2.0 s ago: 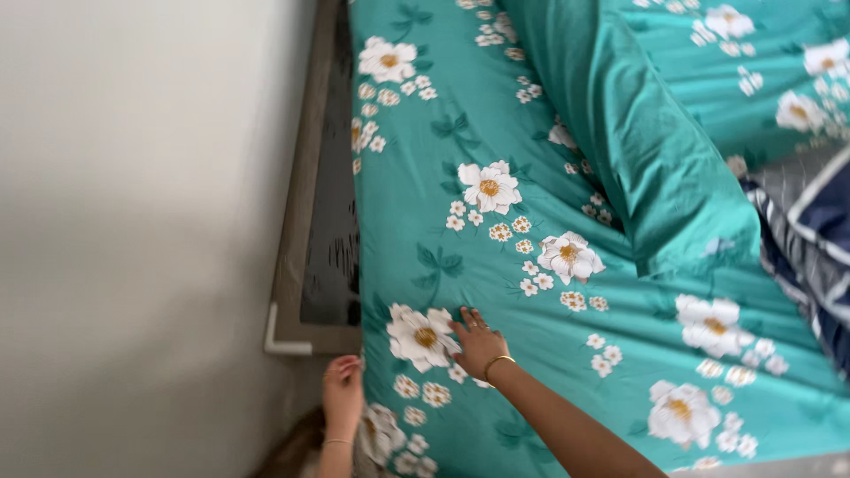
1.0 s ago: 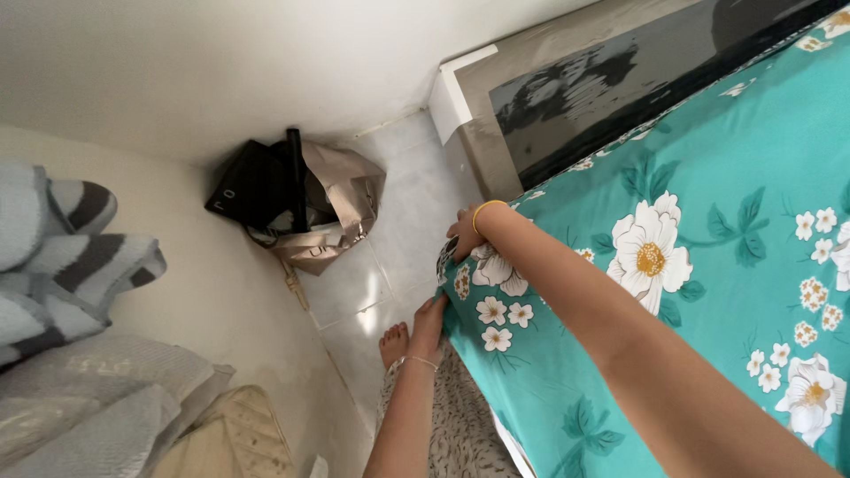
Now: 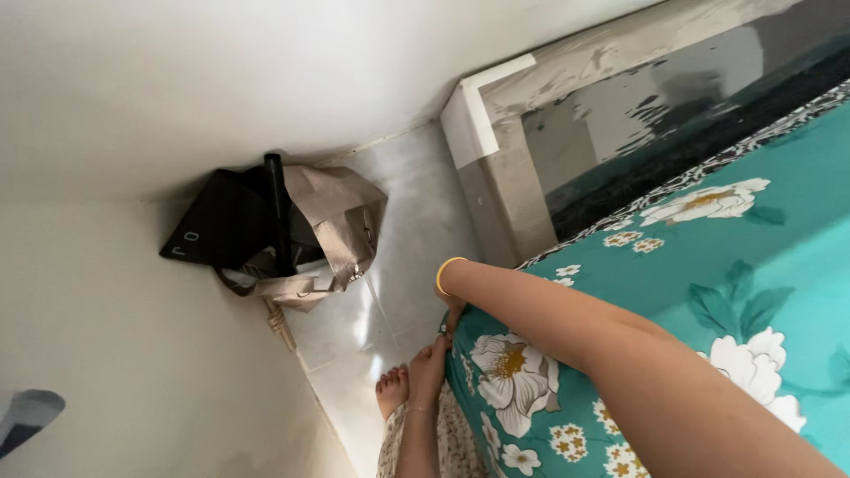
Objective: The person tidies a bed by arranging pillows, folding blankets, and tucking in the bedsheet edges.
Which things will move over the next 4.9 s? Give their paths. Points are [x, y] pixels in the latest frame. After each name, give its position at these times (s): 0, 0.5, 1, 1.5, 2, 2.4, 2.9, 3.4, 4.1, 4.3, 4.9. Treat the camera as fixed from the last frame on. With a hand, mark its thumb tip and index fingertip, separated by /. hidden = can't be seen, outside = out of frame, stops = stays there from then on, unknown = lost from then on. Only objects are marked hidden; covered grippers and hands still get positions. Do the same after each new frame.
teal floral bedsheet: [691, 292] [745, 303] [745, 303] [745, 303] [745, 303] [745, 303] [745, 303] [745, 303] outside outside outside
left hand: [442, 336]/[446, 357] [453, 314]/[453, 308] outside outside outside outside outside outside outside outside outside
right hand: [454, 311]/[451, 297] [436, 278]/[436, 247] outside outside outside outside outside outside outside outside outside

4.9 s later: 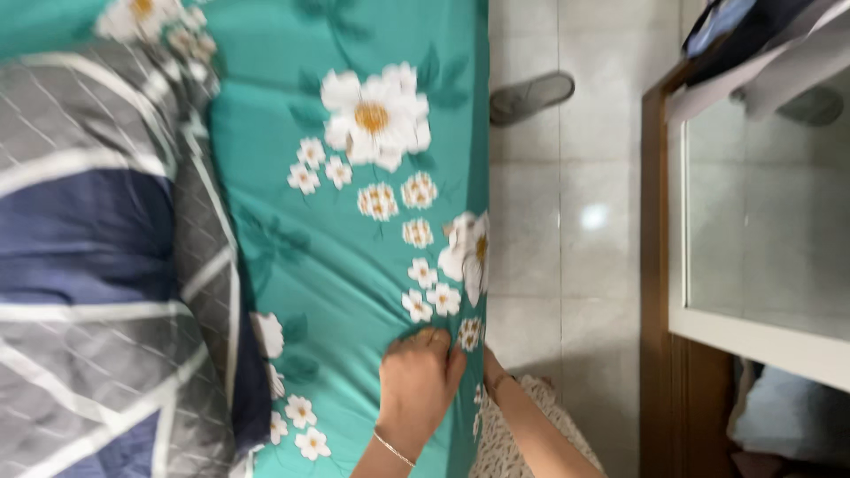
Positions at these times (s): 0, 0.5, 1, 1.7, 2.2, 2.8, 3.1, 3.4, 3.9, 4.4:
teal floral bedsheet: [352, 232] outside stops
left hand: [459, 346]/[445, 354] [455, 296]/[489, 308] [551, 6]/[578, 17] outside outside outside outside outside outside outside
right hand: [467, 339]/[462, 338] [653, 182]/[575, 180] outside outside outside outside outside outside outside outside

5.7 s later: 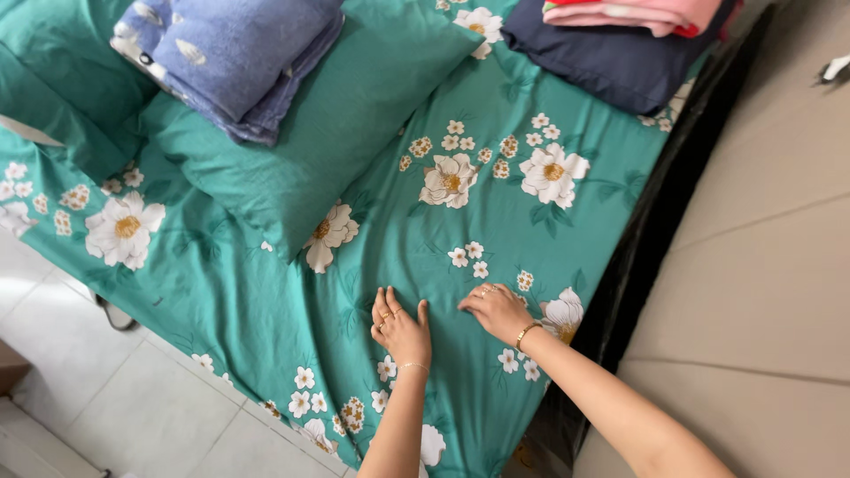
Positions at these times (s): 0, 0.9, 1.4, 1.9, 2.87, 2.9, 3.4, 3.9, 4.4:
teal floral bedsheet: [412, 259] [364, 255] [44, 83] [113, 74] [61, 243] [63, 249] [27, 296] [79, 334] [66, 387]
left hand: [424, 301]/[389, 289] [388, 268]/[396, 283] [8, 120]/[22, 162] [58, 110]/[64, 155] [76, 349]/[55, 335] [77, 348]/[62, 338] [81, 435]/[95, 428] outside outside
right hand: [471, 311]/[465, 309] [404, 265]/[406, 265] [87, 133]/[109, 126] [161, 137]/[194, 121] [120, 276]/[121, 268] [121, 276]/[122, 272] [156, 335]/[162, 331] [247, 433]/[243, 425] outside

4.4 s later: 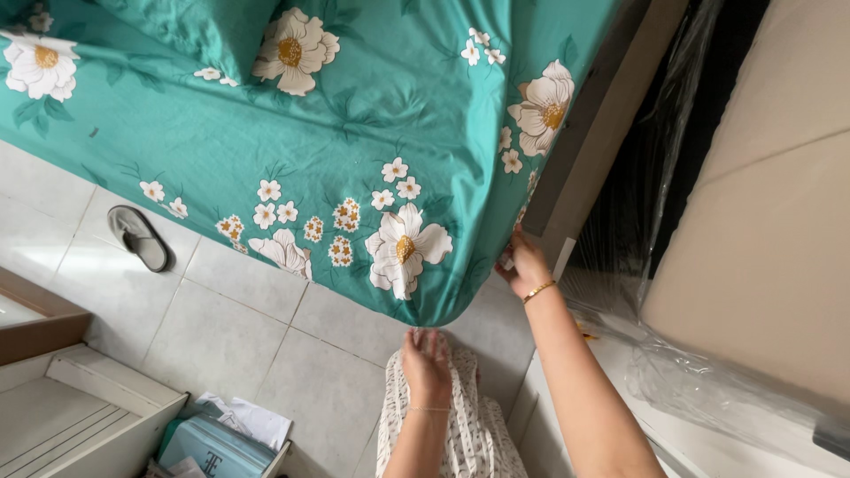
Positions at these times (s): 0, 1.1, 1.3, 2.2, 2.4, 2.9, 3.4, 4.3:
teal floral bedsheet: [359, 146] [377, 168] [369, 170] [370, 183] [372, 137] [372, 137] [372, 137] outside
left hand: [406, 331]/[417, 322] [482, 294]/[475, 291] [470, 268]/[468, 268] [489, 345]/[489, 329] [495, 353]/[493, 340] [533, 243]/[528, 232] outside outside
right hand: [514, 228]/[502, 229] [499, 255]/[485, 266] [481, 248]/[470, 256] [498, 286]/[496, 274] [504, 333]/[493, 333] [556, 227]/[542, 218] outside outside

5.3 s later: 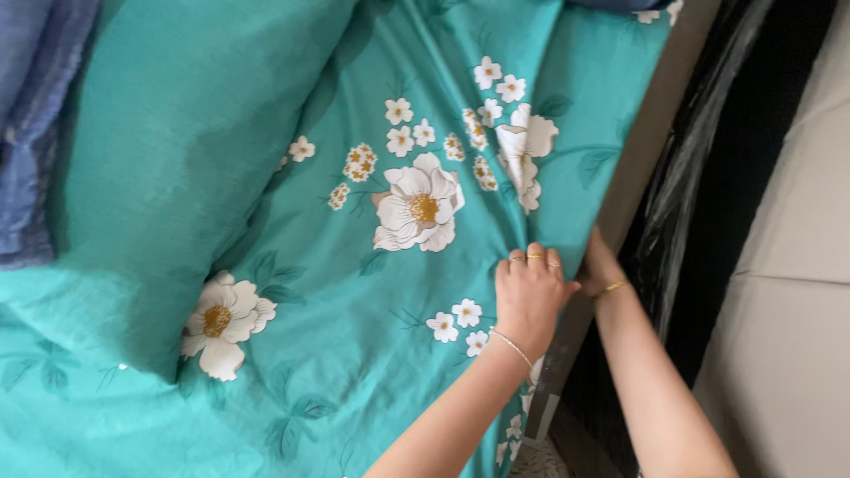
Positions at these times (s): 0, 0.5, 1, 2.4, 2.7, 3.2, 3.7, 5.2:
teal floral bedsheet: [398, 252] [428, 242] [372, 222] [415, 170] [410, 174] [406, 165] [405, 161] outside
left hand: [573, 283]/[547, 260] [597, 308]/[600, 283] [534, 168]/[521, 122] [546, 179]/[523, 133] [512, 176]/[493, 131] [500, 173]/[482, 130] [496, 189]/[482, 148] [467, 6]/[443, 67]
right hand: [594, 208]/[564, 206] [611, 223]/[596, 243] [551, 217]/[548, 215] [579, 148]/[638, 117] [541, 145]/[617, 115] [527, 141]/[598, 120] [531, 152]/[600, 129] outside

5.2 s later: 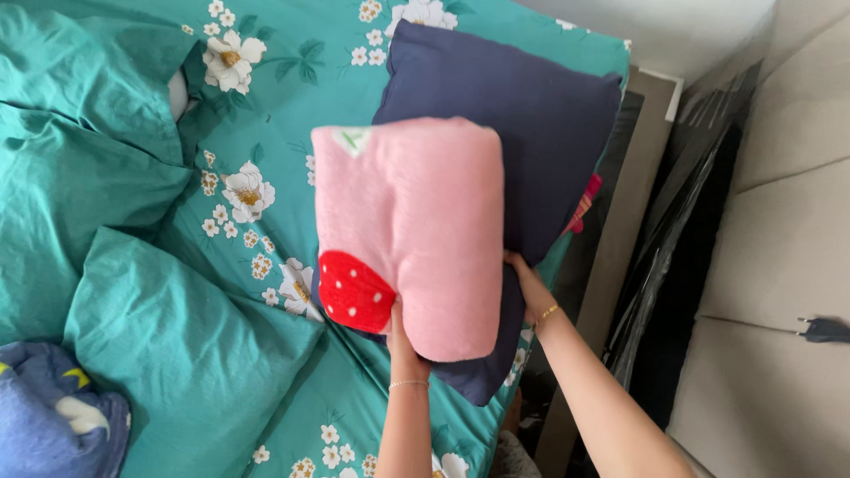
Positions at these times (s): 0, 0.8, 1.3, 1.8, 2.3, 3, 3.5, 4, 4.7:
teal floral bedsheet: [279, 199] [279, 199] [410, 305] [418, 329] [415, 320] [416, 323] [328, 463] [377, 422] [391, 373]
navy pillow: [498, 173] [319, 198] stops
pink strawberry blanket: [409, 232] [246, 206] stops
magenta patterned cloth: [584, 206] [378, 158] stops
left hand: [401, 296]/[392, 305] [303, 274]/[293, 275] [399, 327]/[393, 329] [379, 307]/[384, 317] [473, 347]/[467, 347] [569, 365]/[565, 349] outside/[379, 403] outside/[374, 430] [407, 444]/[366, 434]
right hand: [505, 252]/[495, 256] [406, 237]/[383, 218] [436, 322]/[425, 309] [395, 306]/[400, 301] [531, 288]/[532, 286] [544, 328]/[542, 340] [469, 414]/[469, 413] [430, 421]/[427, 396] [418, 416]/[436, 407]

